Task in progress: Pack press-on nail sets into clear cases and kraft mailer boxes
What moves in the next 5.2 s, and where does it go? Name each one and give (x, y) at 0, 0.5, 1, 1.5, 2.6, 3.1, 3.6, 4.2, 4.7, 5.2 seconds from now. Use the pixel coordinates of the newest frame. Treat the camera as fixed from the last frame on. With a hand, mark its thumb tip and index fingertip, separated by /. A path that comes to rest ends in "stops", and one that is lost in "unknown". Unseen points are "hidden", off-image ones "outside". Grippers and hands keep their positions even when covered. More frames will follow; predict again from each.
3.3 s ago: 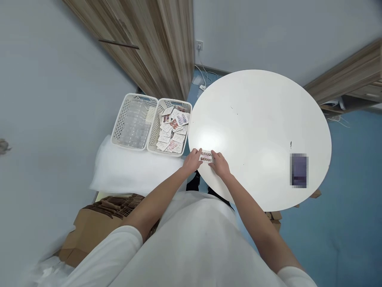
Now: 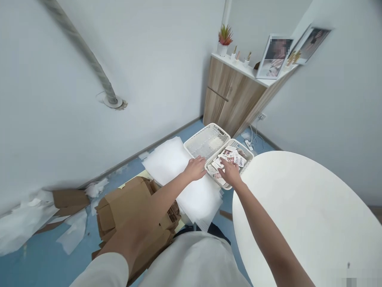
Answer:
clear hinged plastic case: hidden hidden (207, 150) (211, 149) (303, 284) outside outside outside outside outside
left hand: (206, 171)/(208, 162) (211, 155)/(209, 148) unknown
right hand: (220, 168)/(219, 159) (213, 151)/(213, 143) (212, 150)/(213, 144) (217, 151)/(219, 147) outside outside outside outside outside outside

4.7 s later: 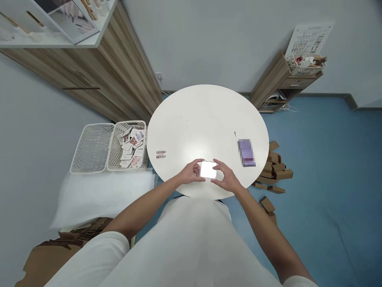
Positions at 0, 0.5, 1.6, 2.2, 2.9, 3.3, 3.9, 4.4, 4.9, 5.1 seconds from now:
clear hinged plastic case: (208, 170) (209, 170) (212, 172) (213, 171) (209, 168) (209, 165) (208, 161) stops
left hand: (205, 181)/(206, 161) (206, 181)/(206, 161) (206, 180)/(206, 166) (207, 186)/(206, 179) (205, 180)/(201, 175) (203, 178)/(201, 171) (204, 176)/(200, 170) (204, 175)/(200, 169) (182, 176)/(179, 171) (165, 168)/(161, 162)
right hand: (213, 181)/(213, 170) (212, 181)/(213, 170) (217, 183)/(217, 171) (219, 163)/(217, 165) (215, 182)/(215, 171) (212, 180)/(214, 169) (212, 178)/(213, 168) (212, 178)/(214, 167) (207, 177)/(205, 174) (191, 173)/(190, 170)

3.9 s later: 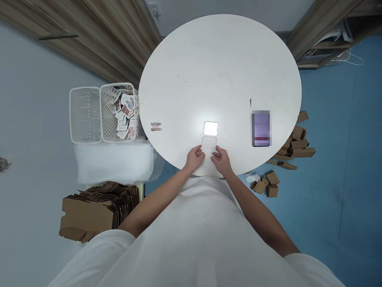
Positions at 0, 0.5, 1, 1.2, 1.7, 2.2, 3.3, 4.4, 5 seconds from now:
white card of press-on nails: (156, 127) (156, 127) (156, 127) (156, 127) (155, 127) (157, 127) (206, 148) (208, 145) (208, 144)
left hand: (204, 154)/(201, 146) (204, 153)/(201, 145) (179, 152)/(176, 146) (160, 143)/(157, 136) (156, 134)/(153, 121) (156, 134)/(154, 122) (201, 155)/(203, 141) (202, 151)/(206, 138) (203, 151)/(201, 141)
right hand: (212, 157)/(216, 145) (212, 157)/(216, 145) (206, 157)/(204, 153) (188, 151)/(187, 147) (162, 135)/(162, 123) (164, 133)/(163, 122) (212, 156)/(212, 142) (213, 153)/(214, 139) (212, 153)/(215, 140)

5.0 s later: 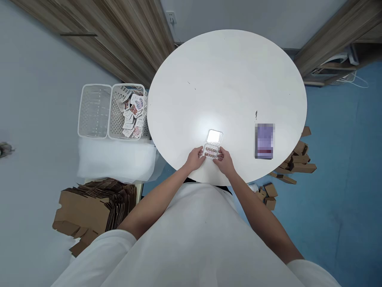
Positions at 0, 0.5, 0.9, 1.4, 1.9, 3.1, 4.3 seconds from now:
white card of press-on nails: (211, 151) (198, 161) (186, 175) (181, 183) (178, 181) (197, 176) (192, 166)
clear hinged plastic case: (213, 144) (199, 153) (189, 166) (185, 174) (180, 179) (197, 175) (192, 165)
left hand: (205, 158)/(204, 148) (195, 158)/(192, 157) (180, 170)/(183, 167) (174, 176)/(178, 171) (172, 172)/(176, 170) (188, 170)/(192, 168) (182, 172)/(185, 161)
right hand: (214, 160)/(218, 148) (205, 167)/(208, 153) (197, 177)/(202, 166) (193, 177)/(198, 165) (192, 178)/(192, 172) (206, 180)/(211, 168) (201, 167)/(207, 159)

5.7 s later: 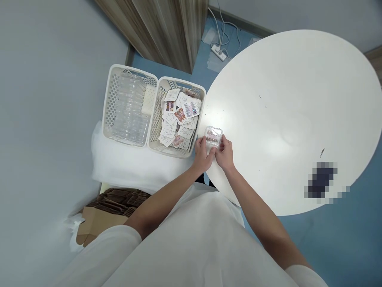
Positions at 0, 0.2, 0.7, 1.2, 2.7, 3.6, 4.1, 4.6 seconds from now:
white foam wrap sheet: (140, 165) (140, 165) (140, 165) (140, 165) (128, 169) (120, 178) (126, 197) (259, 212)
left hand: (213, 148)/(207, 136) (213, 149)/(207, 135) (214, 149)/(205, 136) (215, 160)/(203, 145) (153, 170)/(155, 166) (142, 171)/(143, 168) (152, 170)/(143, 170) unknown
right hand: (213, 148)/(222, 134) (213, 148)/(221, 134) (213, 149)/(224, 135) (222, 174)/(230, 157) (159, 183)/(152, 171) (155, 168)/(149, 164) (168, 181)/(157, 176) (278, 200)/(279, 185)

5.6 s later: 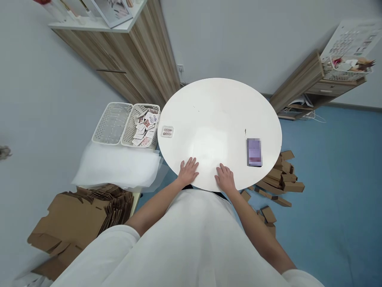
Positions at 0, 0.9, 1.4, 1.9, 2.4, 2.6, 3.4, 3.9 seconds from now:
white card of press-on nails: (167, 132) (167, 132) (168, 132) (182, 139) (211, 161) stops
clear hinged plastic case: (167, 132) (167, 132) (168, 132) (183, 138) (211, 160) stops
white foam wrap sheet: (209, 151) (185, 138) (185, 138) (185, 138) (185, 138) (185, 138) (208, 149) (205, 150)
left hand: (197, 171)/(200, 163) (184, 156)/(180, 145) (167, 142)/(164, 132) (175, 149)/(176, 139) (203, 171)/(207, 160) (203, 173)/(205, 163) (201, 180)/(202, 171) (197, 172)/(198, 174)
right hand: (217, 175)/(217, 169) (197, 157)/(198, 152) (166, 137)/(172, 133) (183, 147)/(186, 140) (217, 171)/(215, 164) (217, 173)/(213, 166) (214, 176)/(212, 178) (213, 181)/(215, 175)

